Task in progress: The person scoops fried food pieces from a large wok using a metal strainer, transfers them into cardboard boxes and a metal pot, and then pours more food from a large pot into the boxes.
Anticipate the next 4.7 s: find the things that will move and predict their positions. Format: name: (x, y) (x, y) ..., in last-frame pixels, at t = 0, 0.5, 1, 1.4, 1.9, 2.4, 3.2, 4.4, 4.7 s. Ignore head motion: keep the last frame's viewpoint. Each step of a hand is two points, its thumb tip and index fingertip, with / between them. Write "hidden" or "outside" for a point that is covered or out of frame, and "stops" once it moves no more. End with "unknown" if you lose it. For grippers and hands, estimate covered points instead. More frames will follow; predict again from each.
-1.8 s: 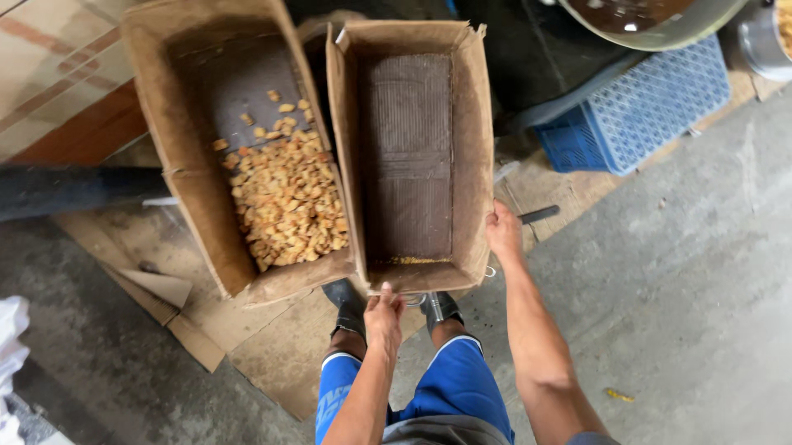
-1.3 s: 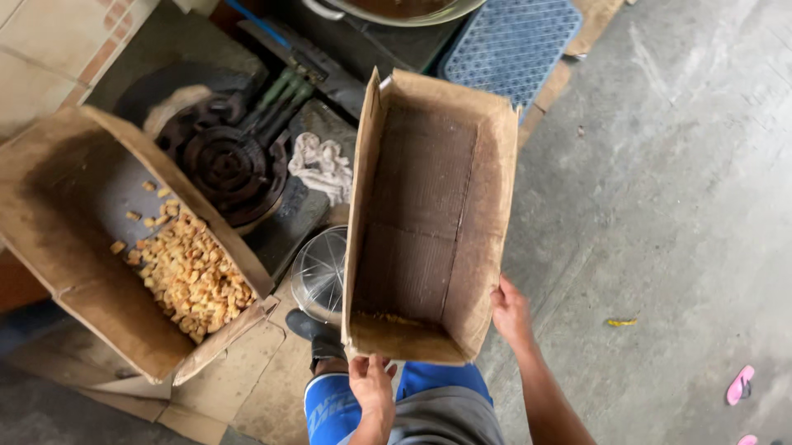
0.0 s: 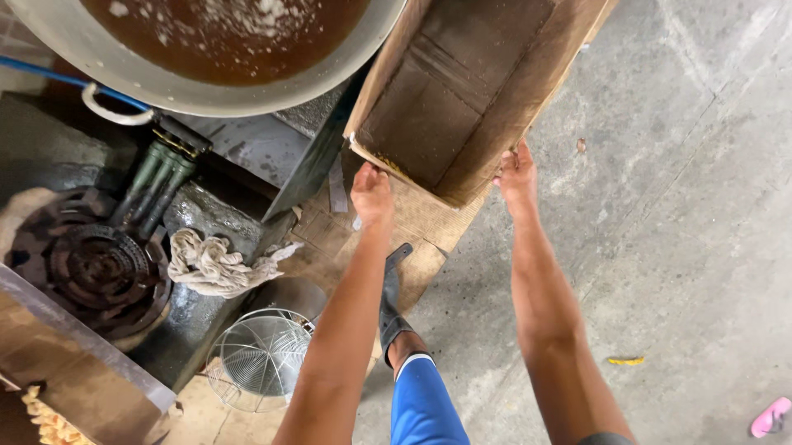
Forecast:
brown cardboard box with short flaps: (473, 77) (406, 146) stops
brown cardboard box with torn flaps and white sides: (68, 377) (68, 377) (68, 377) (68, 377) (68, 377) (68, 377) (68, 377) (116, 334) (130, 340)
large long-handled wire strainer: (264, 358) (264, 358) (252, 378) (225, 379) (447, 85) outside outside stops
batch of fried food pieces: (52, 423) (52, 423) (52, 423) (52, 423) (52, 423) (52, 423) (52, 423) (60, 433) (64, 442)
left hand: (381, 174)/(372, 164) (389, 301)/(389, 301) (379, 383)/(378, 388) (390, 424)/(389, 422) (425, 291)/(418, 277) (426, 165)/(415, 137) (322, 236)/(299, 216) outside outside
right hand: (508, 153)/(513, 137) (392, 282)/(379, 259) (407, 355)/(409, 337) outside/(430, 443) (407, 340)/(427, 315) (418, 183)/(422, 167) (349, 213)/(353, 197) (99, 351)/(122, 337) (159, 371)/(184, 356)

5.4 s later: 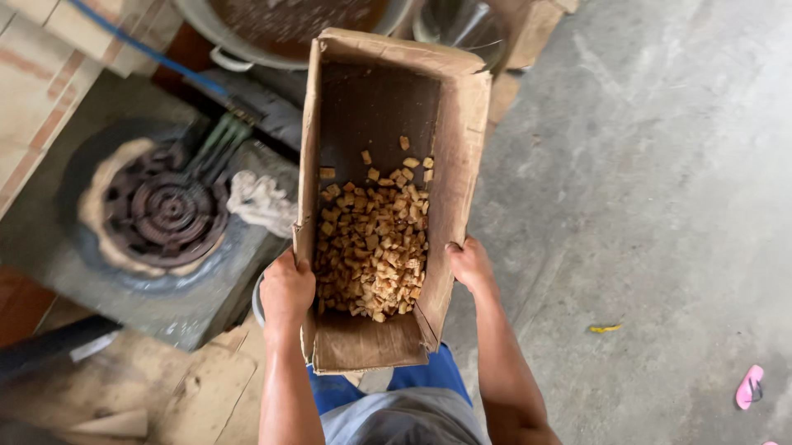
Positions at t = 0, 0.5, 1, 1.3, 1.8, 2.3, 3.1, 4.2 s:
brown cardboard box with torn flaps and white sides: (384, 204) (558, 38) outside outside outside outside outside outside
batch of fried food pieces: (374, 247) (521, 68) outside outside outside outside stops
left hand: (304, 259)/(295, 256) (469, 57)/(467, 40) outside outside outside outside outside outside
right hand: (450, 244)/(453, 241) (588, 109)/(580, 108) (606, 15)/(599, 20) outside outside outside outside outside

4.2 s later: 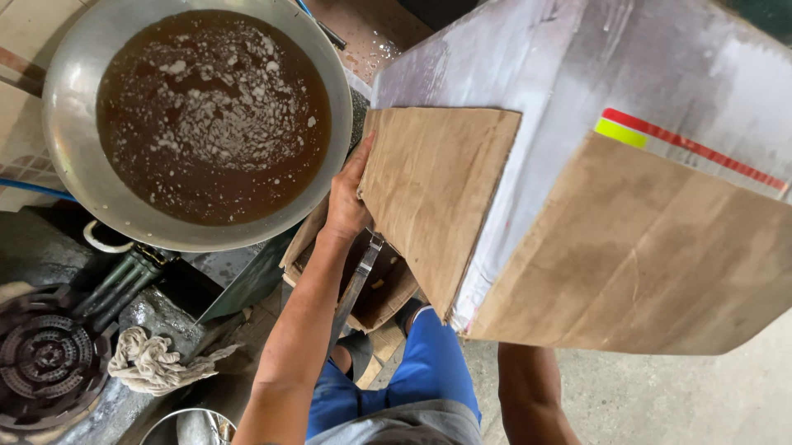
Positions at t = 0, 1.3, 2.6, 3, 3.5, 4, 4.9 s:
brown cardboard box with torn flaps and white sides: (563, 185) (564, 202) (526, 96) (532, 74) (476, 66) (474, 51) (398, 60)
left hand: (390, 180)/(368, 133) (385, 164)/(364, 120) (400, 182)/(393, 141) (404, 196)/(389, 161) (396, 181)/(389, 172) (385, 175)/(374, 155) (354, 205)/(350, 195)
right hand: (487, 197)/(492, 184) (481, 201)/(479, 189) (576, 190)/(606, 172) (464, 173)/(475, 152) (475, 156)/(479, 138) (462, 170)/(467, 155) (411, 114)/(384, 55)

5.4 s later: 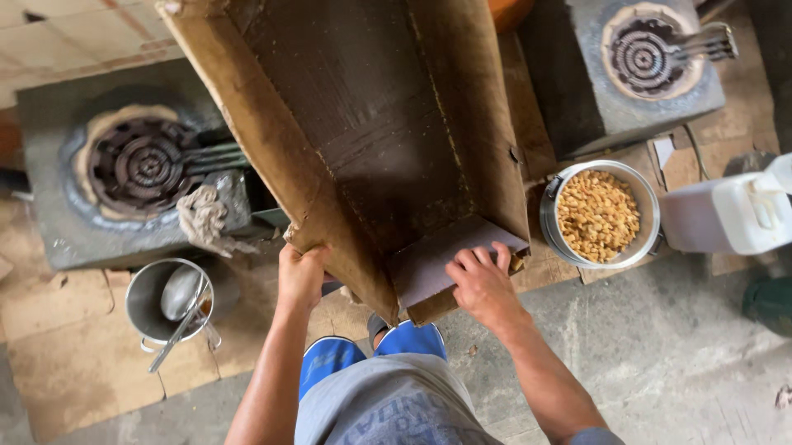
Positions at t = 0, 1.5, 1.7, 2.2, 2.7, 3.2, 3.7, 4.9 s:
brown cardboard box with torn flaps and white sides: (365, 142) outside outside outside outside outside outside outside
left hand: (327, 243)/(328, 233) outside outside outside outside outside outside outside
right hand: (458, 283)/(451, 271) outside outside outside outside outside outside outside

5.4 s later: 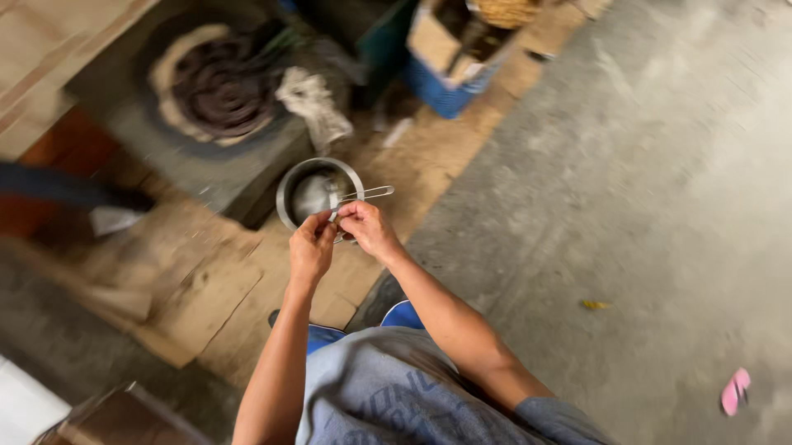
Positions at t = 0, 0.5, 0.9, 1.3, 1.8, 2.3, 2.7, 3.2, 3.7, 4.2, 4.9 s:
large long-handled wire strainer: (493, 15) (493, 15) (493, 15) (493, 15) (493, 15) (523, 32) (526, 31) (541, 14) outside outside outside
batch of fried food pieces: (505, 10) (505, 10) (505, 10) (505, 10) (505, 10) (534, 22) (538, 18) outside outside outside outside
single fried food piece: (378, 242) (530, 151) (588, 88) (587, 20) hidden hidden hidden hidden hidden hidden hidden
left hand: (332, 224)/(329, 212) (492, 137)/(487, 126) (518, 84)/(511, 74) (538, 50)/(529, 41) (523, 74)/(504, 57) (515, 76)/(504, 75) (511, 88)/(500, 87) (536, 86)/(520, 86) (551, 65)/(537, 70) (549, 22)/(537, 35) (553, 24)/(531, 17)
right hand: (344, 219)/(340, 214) (537, 150)/(534, 148) (592, 90)/(589, 88) (589, 18)/(588, 17) (549, 19)/(547, 20) (522, 50)/(519, 59) (514, 48)/(513, 52) (537, 40)/(535, 44) (547, 8)/(546, 12) outside outside

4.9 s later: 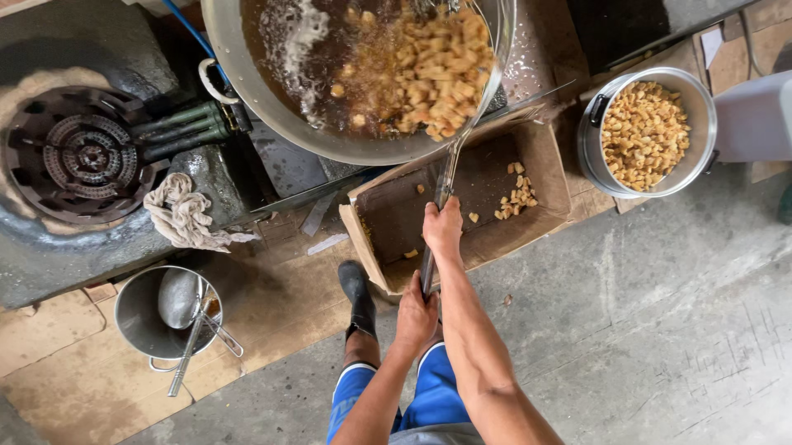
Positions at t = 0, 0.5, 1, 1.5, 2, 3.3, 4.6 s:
large long-handled wire strainer: (476, 74) (450, 139) (451, 186) (430, 206) (403, 200) (385, 124) (354, 138)
batch of fried food pieces: (421, 72) (378, 139) stops
handful of fried food pieces: (517, 194) (517, 194) (517, 194) (517, 194) (517, 194) (516, 235) (445, 252)
left hand: (434, 295)/(414, 270) (437, 291)/(441, 267) (416, 344)/(404, 319) (384, 312)/(366, 294) (361, 299)/(343, 287) (328, 329)/(296, 328) (303, 350)/(293, 369)
right hand: (432, 200)/(442, 201) (472, 218)/(481, 202) (471, 313)/(473, 301) (450, 326)/(456, 325) (447, 310)/(450, 312) (495, 250)/(515, 215) (451, 271)/(449, 251)

